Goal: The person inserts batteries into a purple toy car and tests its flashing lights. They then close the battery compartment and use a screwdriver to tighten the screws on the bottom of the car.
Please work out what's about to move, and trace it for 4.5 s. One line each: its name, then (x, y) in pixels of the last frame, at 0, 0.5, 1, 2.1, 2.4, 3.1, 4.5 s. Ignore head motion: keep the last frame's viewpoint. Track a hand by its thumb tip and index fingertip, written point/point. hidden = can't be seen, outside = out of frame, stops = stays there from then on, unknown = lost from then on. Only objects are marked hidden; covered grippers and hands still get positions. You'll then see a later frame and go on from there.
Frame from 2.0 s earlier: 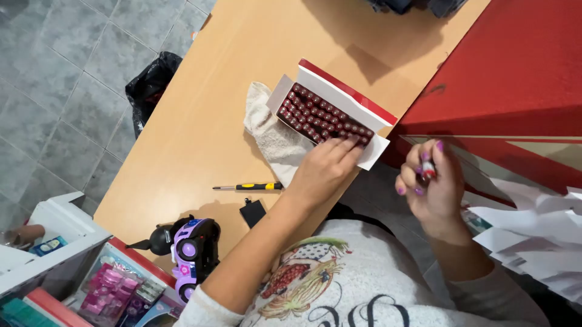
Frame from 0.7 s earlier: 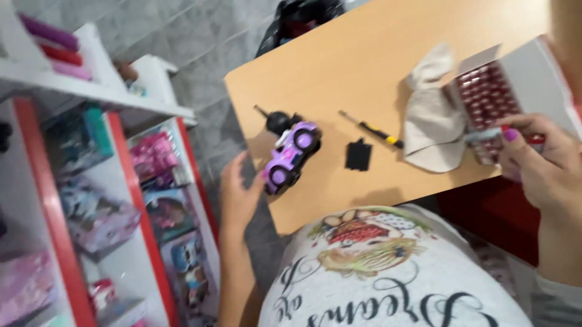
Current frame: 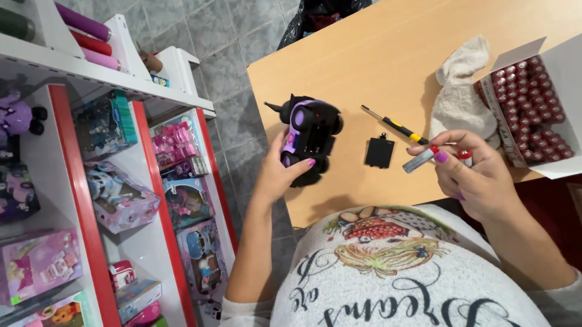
purple toy car: (307, 141) (365, 172) (367, 173) (369, 178) (371, 176) (382, 189) (380, 189)
silver and red AA battery: (420, 160) (381, 170) (379, 173) (382, 176) (386, 170) (403, 192) (393, 187)
silver and red AA battery: (464, 158) hidden hidden (411, 181) (376, 189) (390, 195) (380, 188)
round black plastic cap: (314, 168) (369, 210) (372, 215) (375, 219) (378, 223) (385, 233) (383, 229)
left hand: (312, 161)/(291, 127) (357, 206)/(337, 155) (361, 212)/(344, 163) (364, 216)/(342, 163) (363, 217)/(334, 160) (378, 235)/(356, 171) (370, 227)/(353, 173)
right hand: (440, 152)/(435, 147) (393, 172)/(393, 168) (391, 172)/(386, 158) (411, 185)/(430, 182) (374, 204)/(383, 206) (386, 209)/(414, 139) outside

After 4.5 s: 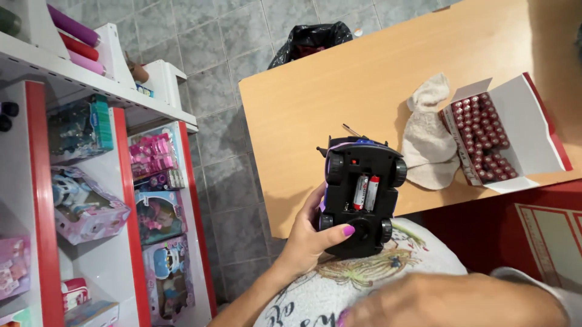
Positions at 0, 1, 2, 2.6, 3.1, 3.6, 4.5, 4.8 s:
purple toy car: (360, 195) (360, 195) (360, 192) (301, 138) (307, 145) (306, 142) (306, 142) (312, 138)
silver and red AA battery: (372, 193) (373, 207) (378, 200) hidden hidden hidden hidden hidden
silver and red AA battery: (360, 193) (363, 206) (370, 199) hidden hidden hidden hidden hidden
left hand: (351, 227)/(336, 180) (351, 232)/(339, 181) (363, 233)/(338, 172) (291, 150)/(302, 135) (300, 151)/(309, 138) (258, 162)/(249, 142) (269, 180)/(248, 146) (314, 167)/(295, 126)
right hand: outside (366, 195)/(370, 179) (374, 170)/(366, 147) (371, 146)/(373, 128) (373, 136)/(375, 125) (386, 122)/(379, 109) (406, 116)/(398, 105) (402, 115)/(398, 103)

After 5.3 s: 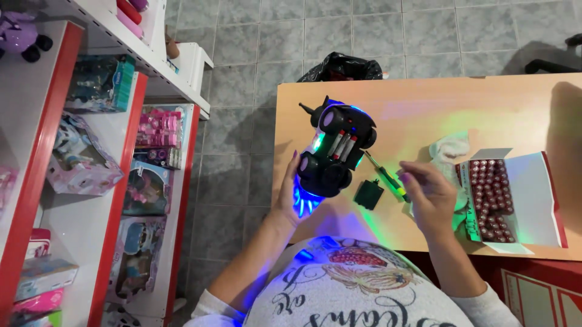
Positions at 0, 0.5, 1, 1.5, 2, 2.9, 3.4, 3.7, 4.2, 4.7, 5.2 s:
purple toy car: (335, 150) (338, 149) (327, 165) (341, 146) stops
yellow and black screwdriver: (385, 175) (385, 175) (385, 175) (385, 183) (445, 163) (443, 157) (444, 155) (443, 155) (442, 155) (449, 147) (455, 139)
black battery cover: (368, 194) (368, 194) (368, 194) (373, 213) hidden hidden hidden hidden hidden hidden hidden
round black plastic cap: (336, 176) (345, 183) (404, 188) (375, 207) (425, 184) (425, 178) (425, 176) (424, 175) (423, 174) (425, 181) (453, 148)
off-white cloth: (447, 168) (447, 168) (447, 168) (447, 168) (468, 153) (466, 129) stops
left hand: (300, 149)/(322, 149) (307, 155)/(329, 154) (332, 196)/(315, 162) (317, 114)/(315, 100) (332, 92)/(341, 97) (328, 62)/(351, 81) (286, 100)/(313, 104) (276, 120)/(301, 111) (291, 118)/(315, 116) (309, 132)/(317, 123) (309, 121)/(329, 119)
right hand: (400, 175)/(403, 164) (338, 190)/(349, 170) (395, 195)/(414, 173) (371, 221)/(369, 193) (417, 188)/(429, 167) (420, 181)/(428, 160) (421, 177)/(429, 159) (422, 174)/(427, 158) (420, 177)/(427, 156) (420, 184)/(436, 167) (440, 148)/(457, 134)

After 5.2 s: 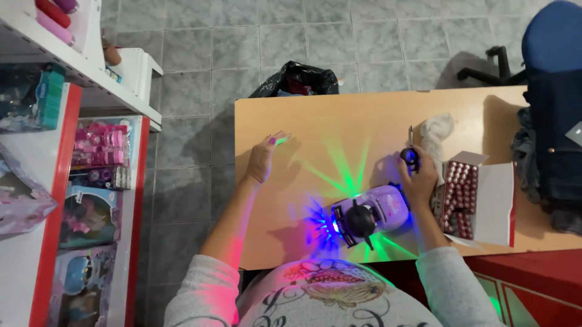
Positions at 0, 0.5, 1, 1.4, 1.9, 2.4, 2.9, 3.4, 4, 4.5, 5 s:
left hand: (272, 139)/(292, 135) (279, 136)/(300, 134) (273, 127)/(298, 131) (218, 140)/(255, 129) (225, 140)/(257, 131) (223, 145)/(256, 134) (227, 141)/(260, 134) (284, 97)/(293, 107) (284, 85)/(320, 92) (402, 66)/(409, 89) (386, 52)/(384, 101)

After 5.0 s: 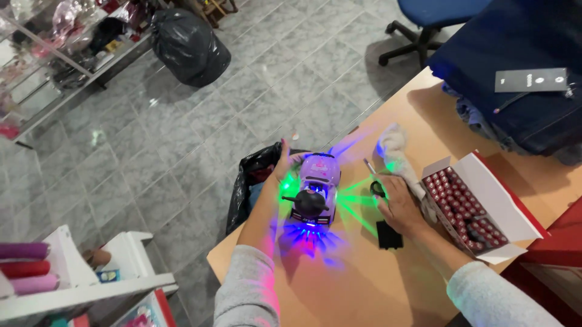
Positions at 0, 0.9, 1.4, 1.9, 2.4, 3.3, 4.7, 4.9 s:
yellow and black screwdriver: (376, 177) (372, 171) (369, 171) (367, 172) (368, 173) (371, 172) (365, 170) (365, 169)
round black plastic cap: (377, 190) (374, 182) (372, 181) stops
left hand: (290, 131)/(320, 164) (254, 316)/(256, 267) outside/(243, 275) outside/(241, 296) (244, 313)/(256, 265) (238, 201)/(285, 197) outside/(231, 310) outside/(247, 326)
right hand: (375, 198)/(374, 178) (373, 186)/(368, 170) (373, 186)/(366, 171) (370, 187)/(364, 171) (369, 188)/(364, 172) (368, 188)/(370, 174) (370, 185)/(363, 172) (370, 185)/(362, 171)

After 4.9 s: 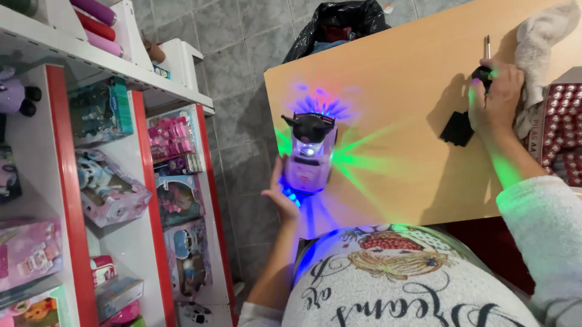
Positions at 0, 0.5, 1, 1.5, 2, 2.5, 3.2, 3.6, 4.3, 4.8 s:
yellow and black screwdriver: (488, 60) (486, 62) (486, 61) (477, 63) stops
round black plastic cap: (482, 77) (480, 76) (478, 77) (453, 83) stops
left hand: (264, 194)/(279, 158) (270, 190)/(281, 153) (275, 147)/(290, 116) (299, 126)/(312, 103) (306, 112)/(321, 89) (297, 125)/(320, 101) (301, 129)/(324, 105) (300, 129)/(321, 108) (261, 130)/(296, 104) (256, 167)/(279, 132)
right hand: (478, 83)/(482, 62) (477, 80)/(479, 62) (476, 81)/(480, 62) (448, 87)/(457, 68) stops

